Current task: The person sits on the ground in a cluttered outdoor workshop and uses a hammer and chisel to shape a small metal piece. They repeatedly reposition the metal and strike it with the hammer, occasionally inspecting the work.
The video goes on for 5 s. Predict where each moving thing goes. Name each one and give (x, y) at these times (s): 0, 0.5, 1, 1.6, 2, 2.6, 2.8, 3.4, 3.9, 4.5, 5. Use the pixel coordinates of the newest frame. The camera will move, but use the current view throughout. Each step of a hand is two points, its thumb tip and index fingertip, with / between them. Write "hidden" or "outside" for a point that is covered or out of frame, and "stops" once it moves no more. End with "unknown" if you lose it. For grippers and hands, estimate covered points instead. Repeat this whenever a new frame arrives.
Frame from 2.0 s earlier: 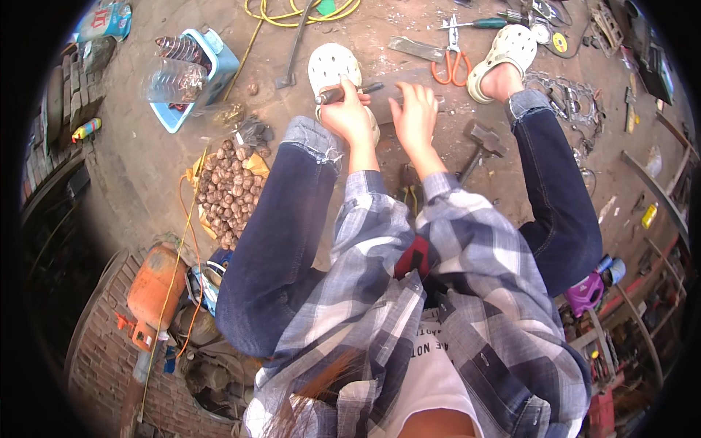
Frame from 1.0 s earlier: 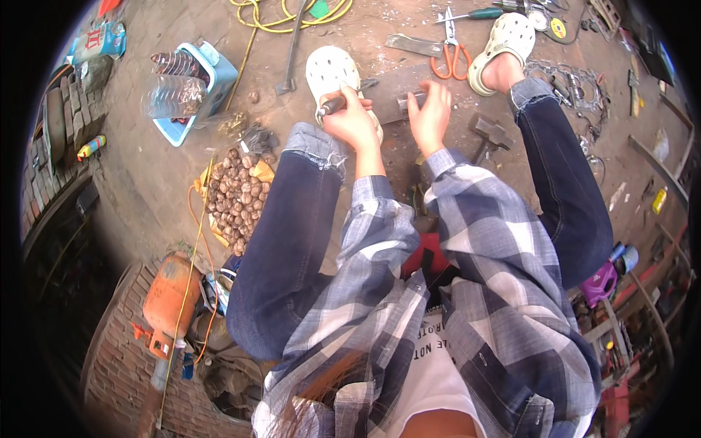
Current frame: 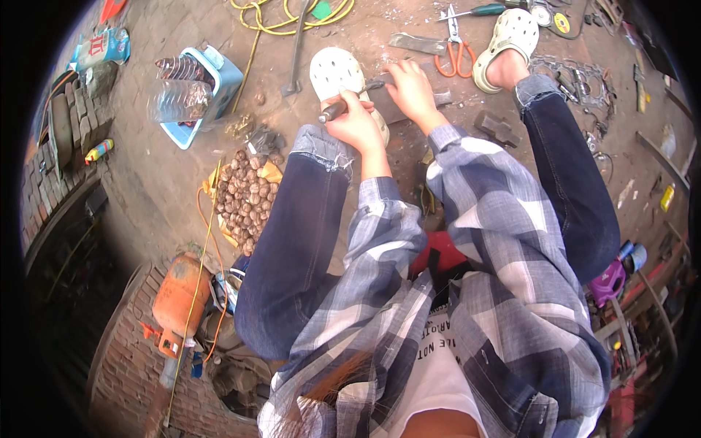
chisel with dark handle: (338, 108) (340, 92) (340, 99) (341, 100) (342, 99) (347, 99) (349, 98) (346, 104) (352, 107) (352, 107) (363, 115)
short-handled steel hammer: (439, 99) (430, 103) (431, 103) (429, 102) (430, 102) (411, 156) (352, 182) (340, 164) (325, 182) (382, 161) (391, 149)
left hand: (342, 89)/(348, 96) (350, 78)/(350, 86) (351, 81)/(354, 92) (353, 82)/(354, 94) (354, 82)/(355, 94) (355, 82)/(353, 93) (353, 87)/(353, 97) (357, 86)/(356, 94) (362, 90)/(360, 97) (359, 92)/(353, 98) (365, 98)/(362, 102)
right hand: (391, 84)/(390, 71) (421, 120)/(432, 125) (422, 119)/(432, 126) (424, 118)/(433, 126) (423, 117)/(434, 125) (383, 141)/(380, 145) (353, 178)/(354, 179) (345, 192)/(348, 184) (341, 209)/(353, 197) (367, 178)/(367, 180) (370, 169)/(372, 169)

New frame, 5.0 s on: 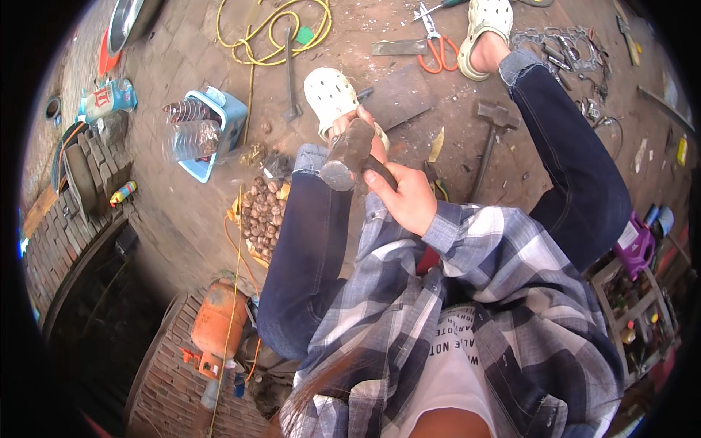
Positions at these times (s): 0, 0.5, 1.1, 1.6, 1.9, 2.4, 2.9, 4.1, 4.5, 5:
chisel with dark handle: (360, 126) (371, 131) (375, 132) (372, 129) (364, 123) (376, 114) (365, 127) (356, 122) (371, 118) (368, 125)
short-handled steel hammer: (348, 155) (347, 159) (341, 172) (365, 225) (404, 160) (372, 158) (369, 185) (374, 168) (406, 146) (382, 162)
left hand: (358, 110)/(357, 115) (365, 116)/(363, 118) (376, 112)/(370, 118) (371, 107)/(369, 115) (368, 106)/(366, 110) (369, 112)/(369, 107) (363, 118)/(359, 113) (348, 103)/(371, 110) (360, 108)/(367, 110) (360, 103)/(377, 108)
right hand: (366, 176)/(372, 176) (363, 181)/(373, 183) (360, 192)/(378, 194) (385, 239)/(393, 219) (417, 170)/(417, 175) (388, 177)/(392, 169) (386, 202)/(389, 197) (391, 182)/(395, 176) (404, 171)/(407, 171) (398, 181)/(402, 173)

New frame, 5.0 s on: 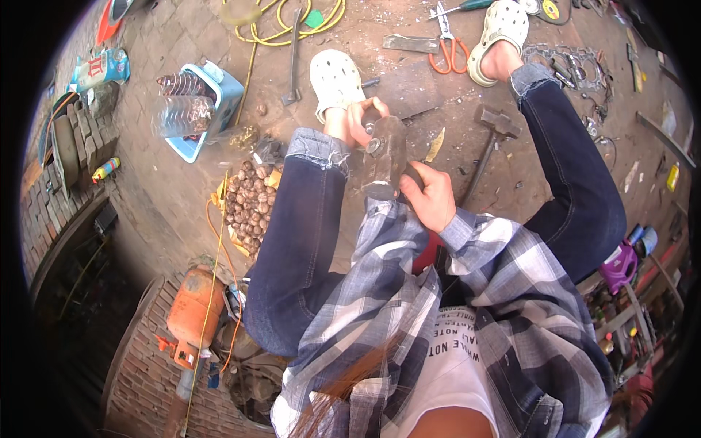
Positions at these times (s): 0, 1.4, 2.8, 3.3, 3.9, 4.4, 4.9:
chisel with dark handle: (370, 118) (370, 116) (309, 113) (310, 123) (355, 216) (292, 323) (306, 293)
short-handled steel hammer: (386, 158) (378, 161) hidden (435, 141) stops
short dark cable piece with copper core: (370, 82) (370, 82) (370, 82) (385, 74) outside outside hidden
left hand: (365, 96)/(381, 102) (359, 95)/(377, 104) (308, 99)/(312, 100) (307, 107)/(320, 105) (437, 213)/(435, 139) (387, 353)/(361, 273) (377, 311)/(390, 233)
right hand: (400, 178)/(403, 170) (393, 180)/(397, 174) (418, 126)/(431, 114) (396, 80)/(400, 76) (476, 235)/(473, 176) (542, 307)/(509, 246) (510, 275)/(501, 214)

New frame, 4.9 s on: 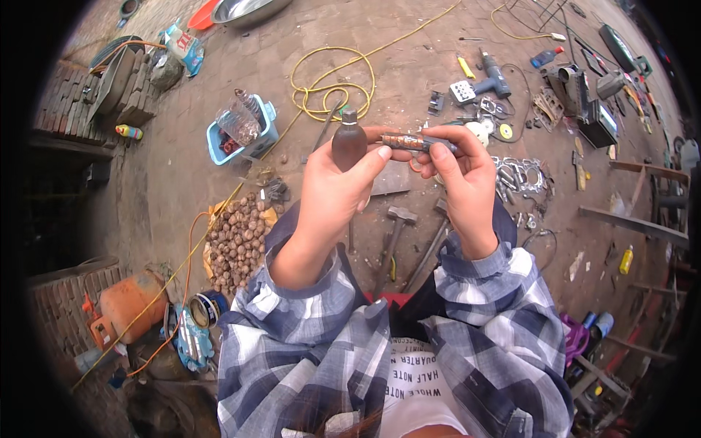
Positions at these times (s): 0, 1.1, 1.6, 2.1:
chisel with dark handle: (349, 151) (364, 167) (371, 178) (365, 176)
short dark cable piece with copper core: (418, 143) (420, 154) (423, 161) (423, 168)
left hand: (384, 148)/(392, 132) (403, 171)/(401, 147) (404, 178)/(395, 155) (402, 183)/(396, 159)
right hand: (432, 148)/(427, 132) (451, 141)/(430, 136) (436, 160)/(424, 146) (443, 166)/(430, 138)

